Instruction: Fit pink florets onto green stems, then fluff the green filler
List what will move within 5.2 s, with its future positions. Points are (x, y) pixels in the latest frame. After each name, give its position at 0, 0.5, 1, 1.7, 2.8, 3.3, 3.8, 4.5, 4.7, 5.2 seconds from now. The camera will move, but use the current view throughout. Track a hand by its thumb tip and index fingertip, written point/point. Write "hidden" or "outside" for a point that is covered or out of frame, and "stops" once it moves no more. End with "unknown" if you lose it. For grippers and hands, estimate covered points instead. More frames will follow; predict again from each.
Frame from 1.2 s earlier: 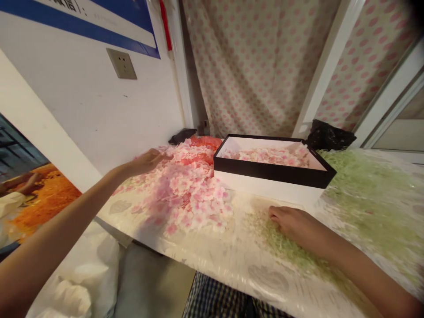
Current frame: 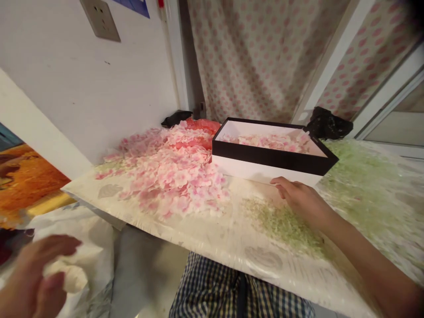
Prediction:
right hand: (281, 189)/(271, 186) (278, 190)/(269, 183) (279, 195)/(267, 191) (271, 194)/(266, 197) (259, 210)/(261, 212) (259, 211)/(264, 209) (268, 189)/(267, 188) (263, 213)/(256, 216) (262, 211)/(257, 214) (257, 222)/(258, 216)

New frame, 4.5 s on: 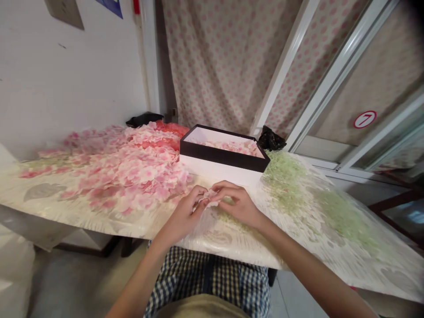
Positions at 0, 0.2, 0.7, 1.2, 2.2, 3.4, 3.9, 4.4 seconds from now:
left hand: (209, 199)/(210, 197) (209, 198)/(211, 199) (202, 198)/(210, 198) (202, 198)/(210, 200) (208, 200)/(211, 195) (184, 186)/(177, 173) (218, 212)/(217, 197) (216, 211)/(214, 203)
right hand: (219, 202)/(213, 204) (218, 201)/(213, 202) (213, 208)/(214, 203) (213, 207)/(211, 204) (214, 200)/(215, 197) (331, 181)/(337, 180) (229, 208)/(219, 210) (225, 212)/(208, 185)

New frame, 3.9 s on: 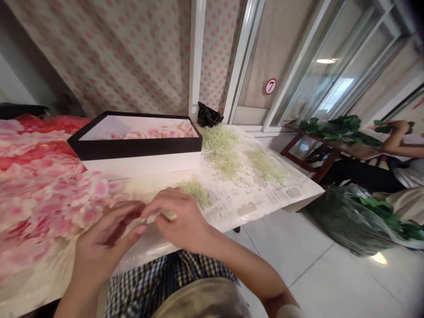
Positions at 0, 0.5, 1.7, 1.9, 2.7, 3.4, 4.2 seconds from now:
left hand: (148, 223)/(141, 207) (149, 222)/(145, 213) (149, 221)/(148, 220) (150, 223)/(148, 222) (145, 223)/(148, 225) (144, 227)/(150, 223) (149, 226)/(153, 220)
right hand: (160, 213)/(141, 224) (156, 219)/(117, 201) (236, 138)/(237, 136) (238, 126)/(239, 122) (144, 166)/(141, 165) (174, 188)/(164, 192) (225, 138)/(222, 137)

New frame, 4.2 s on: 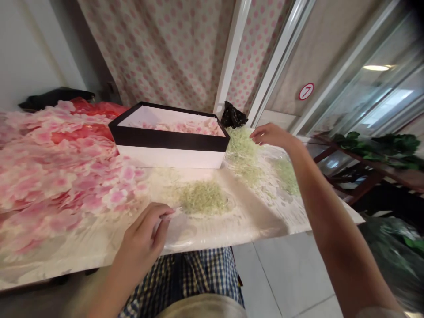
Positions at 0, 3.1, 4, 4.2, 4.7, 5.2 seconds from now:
pale pink fabric floret: (172, 213) hidden (164, 203) (169, 198) (174, 213) hidden
tangled bunch of pale green stems: (247, 170) (240, 167) (247, 167) (247, 168) (241, 170) (234, 163)
right hand: (252, 140)/(249, 139) (248, 158)/(249, 151) (247, 167)/(249, 163) (247, 167)/(249, 163) (246, 165)/(247, 163) (247, 160)/(245, 159)

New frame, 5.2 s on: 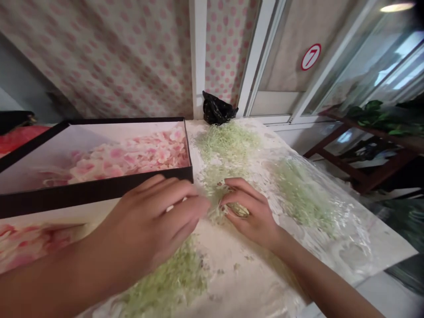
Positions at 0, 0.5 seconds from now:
tangled bunch of pale green stems: (217, 189) (227, 186)

